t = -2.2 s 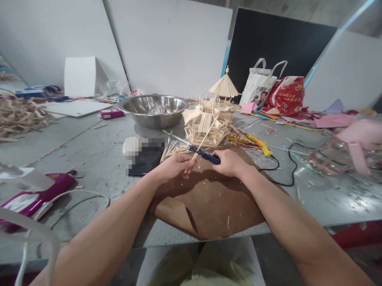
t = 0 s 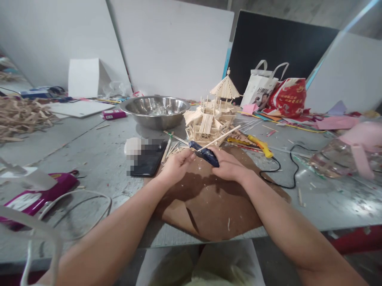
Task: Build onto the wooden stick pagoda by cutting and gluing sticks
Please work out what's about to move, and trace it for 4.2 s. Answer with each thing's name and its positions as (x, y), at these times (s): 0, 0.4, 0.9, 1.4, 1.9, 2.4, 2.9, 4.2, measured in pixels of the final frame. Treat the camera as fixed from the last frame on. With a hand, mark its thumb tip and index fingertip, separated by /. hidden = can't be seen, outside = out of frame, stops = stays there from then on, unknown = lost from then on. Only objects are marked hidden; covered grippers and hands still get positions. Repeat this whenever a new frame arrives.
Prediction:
long wooden stick: (217, 139) (218, 138) (212, 134) (211, 133) (220, 146) (221, 147) (169, 108) (191, 122)
dark blue stick cutter: (205, 154) (205, 154) (203, 154) (203, 153) (205, 156) (205, 155) (206, 155) (216, 148)
left hand: (195, 157)/(194, 163) (190, 156)/(190, 159) (190, 154)/(188, 159) (192, 155)/(192, 160) (188, 155)/(188, 156) (188, 156)/(190, 156) (167, 139)/(170, 145) (181, 145)/(181, 152)
right hand: (214, 169)/(205, 150) (209, 168)/(205, 151) (208, 167)/(208, 158) (209, 166)/(207, 153) (214, 172)/(201, 152) (214, 171)/(200, 149) (218, 168)/(207, 147) (228, 155)/(220, 143)

